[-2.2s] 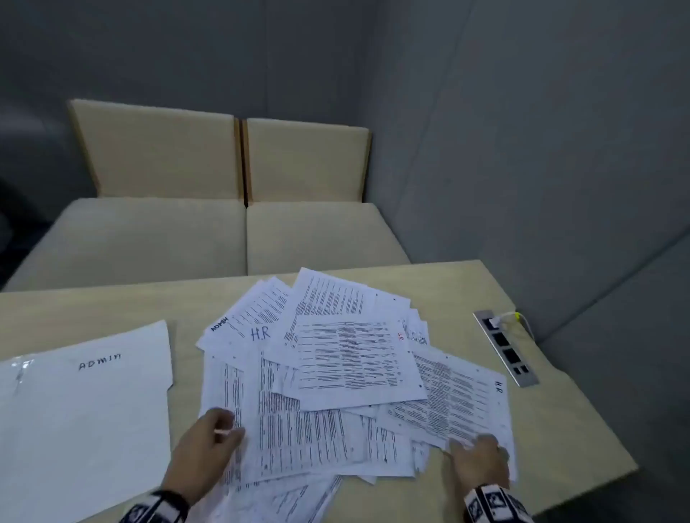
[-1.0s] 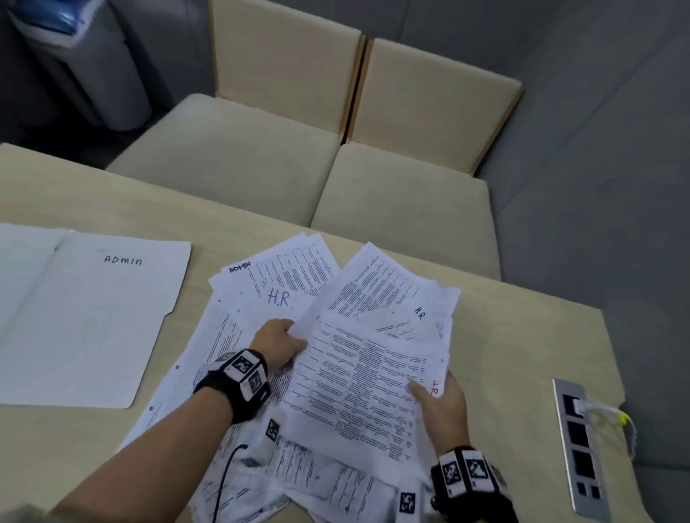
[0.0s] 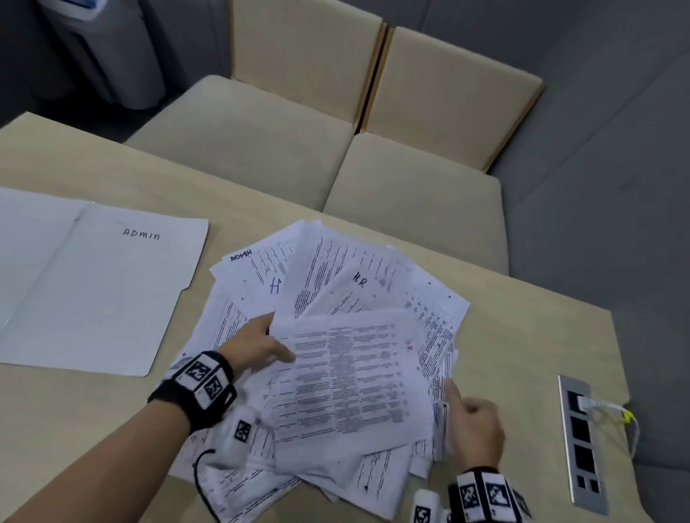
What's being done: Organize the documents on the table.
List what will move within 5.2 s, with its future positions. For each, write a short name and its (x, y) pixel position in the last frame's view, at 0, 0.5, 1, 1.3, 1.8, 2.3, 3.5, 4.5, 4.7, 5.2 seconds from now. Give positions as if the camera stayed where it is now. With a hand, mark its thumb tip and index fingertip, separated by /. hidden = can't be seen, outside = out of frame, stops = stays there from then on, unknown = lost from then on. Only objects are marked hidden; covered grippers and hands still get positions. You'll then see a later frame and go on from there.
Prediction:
stack of printed documents: (329, 372) (333, 369) (333, 368) (325, 370) (339, 365) (348, 354) (330, 358) (374, 335) (346, 351) (329, 363)
left hand: (294, 358)/(301, 337) (313, 348)/(306, 349) (337, 363)/(305, 334) (300, 335)/(254, 321) (292, 297)/(259, 309) (308, 293)/(300, 293) (265, 316)/(259, 318) (269, 312)/(266, 307) (278, 308)/(267, 301) (304, 315)/(286, 298)
right hand: (446, 379)/(451, 410) (431, 378)/(442, 380) (407, 353)/(420, 362) (385, 355)/(408, 356) (390, 350)/(396, 348) (397, 336)/(403, 330) (410, 377)/(432, 382) (527, 299)/(520, 269) (423, 329)/(440, 330) (370, 335)/(381, 319)

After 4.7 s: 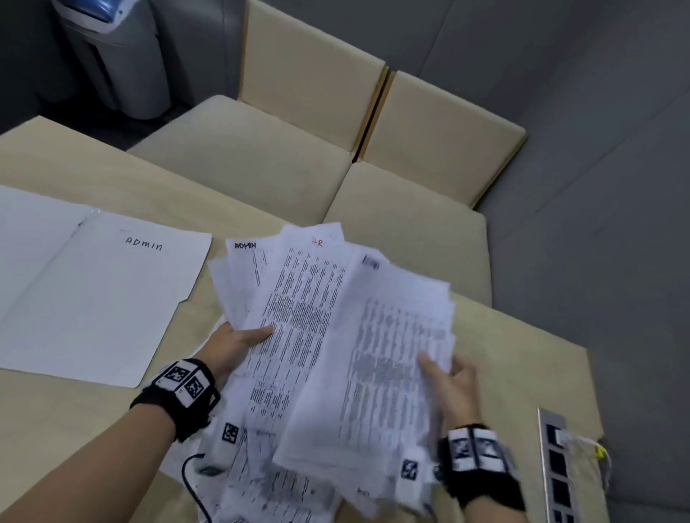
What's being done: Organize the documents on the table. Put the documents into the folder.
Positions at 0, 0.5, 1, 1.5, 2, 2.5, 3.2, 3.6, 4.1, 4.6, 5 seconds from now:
stack of printed documents: (340, 372) (323, 384) (346, 327) (408, 286) (381, 291) (378, 299) (353, 327) (360, 382) (301, 396) (386, 339) (337, 424)
left hand: (277, 326)/(265, 318) (303, 334)/(285, 317) (308, 326)/(311, 307) (309, 329)/(335, 275) (311, 310)/(311, 292) (312, 290)/(292, 247) (327, 325)/(305, 278) (257, 356)/(217, 327) (249, 333)/(247, 333) (262, 341)/(236, 326) (247, 354)/(230, 349)
right hand: (416, 354)/(431, 357) (364, 357)/(375, 343) (392, 350)/(387, 341) (449, 351)/(457, 300) (415, 348)/(429, 316) (407, 348)/(419, 317) (385, 341)/(390, 326) (416, 373)/(414, 362) (325, 379)/(343, 373) (436, 332)/(429, 312) (394, 447)/(399, 439)

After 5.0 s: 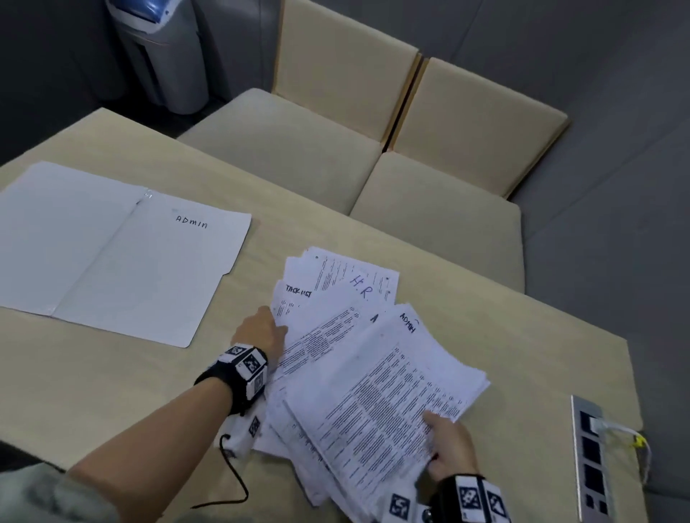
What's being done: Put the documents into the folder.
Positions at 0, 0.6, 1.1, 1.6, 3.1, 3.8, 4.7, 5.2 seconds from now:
stack of printed documents: (367, 394) (367, 374) (388, 371) (464, 335) (424, 274) (419, 280) (415, 259) (318, 293)
left hand: (284, 324)/(268, 319) (291, 314)/(282, 326) (319, 303)/(329, 304) (315, 325)/(283, 311) (392, 255)/(360, 208) (382, 209)/(371, 207) (359, 250)/(356, 257) (274, 282)/(271, 285)
right hand: (422, 418)/(427, 414) (416, 378)/(422, 366) (430, 368)/(431, 362) (510, 347)/(493, 340) (449, 298)/(486, 271) (435, 304)/(449, 283) (420, 301)/(420, 288) (359, 324)/(352, 310)

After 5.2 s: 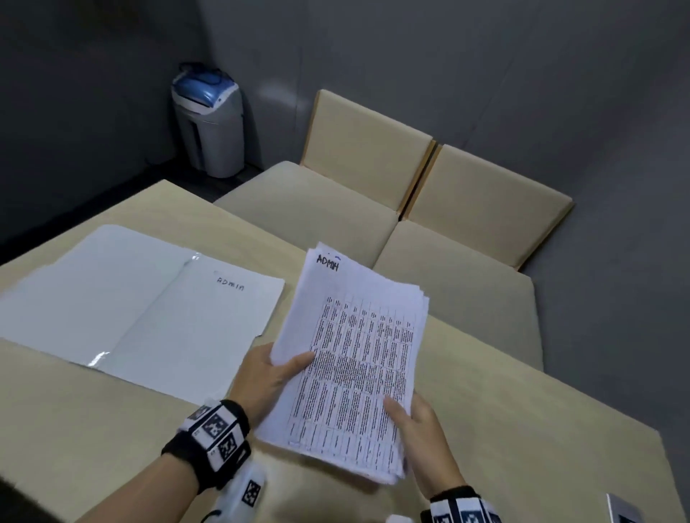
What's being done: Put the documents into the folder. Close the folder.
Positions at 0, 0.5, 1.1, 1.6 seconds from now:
stack of printed documents: (350, 364) (245, 293) (221, 341) (244, 364)
white folder labeled ADMIN: (142, 313) (142, 313) (183, 335) (199, 324)
left hand: (313, 352)/(308, 354) (148, 296)/(150, 288) (46, 312)/(28, 299) (112, 238)/(145, 264)
right hand: (388, 399)/(381, 384) (279, 326)/(269, 318) (249, 368)/(244, 371) (268, 380)/(278, 389)

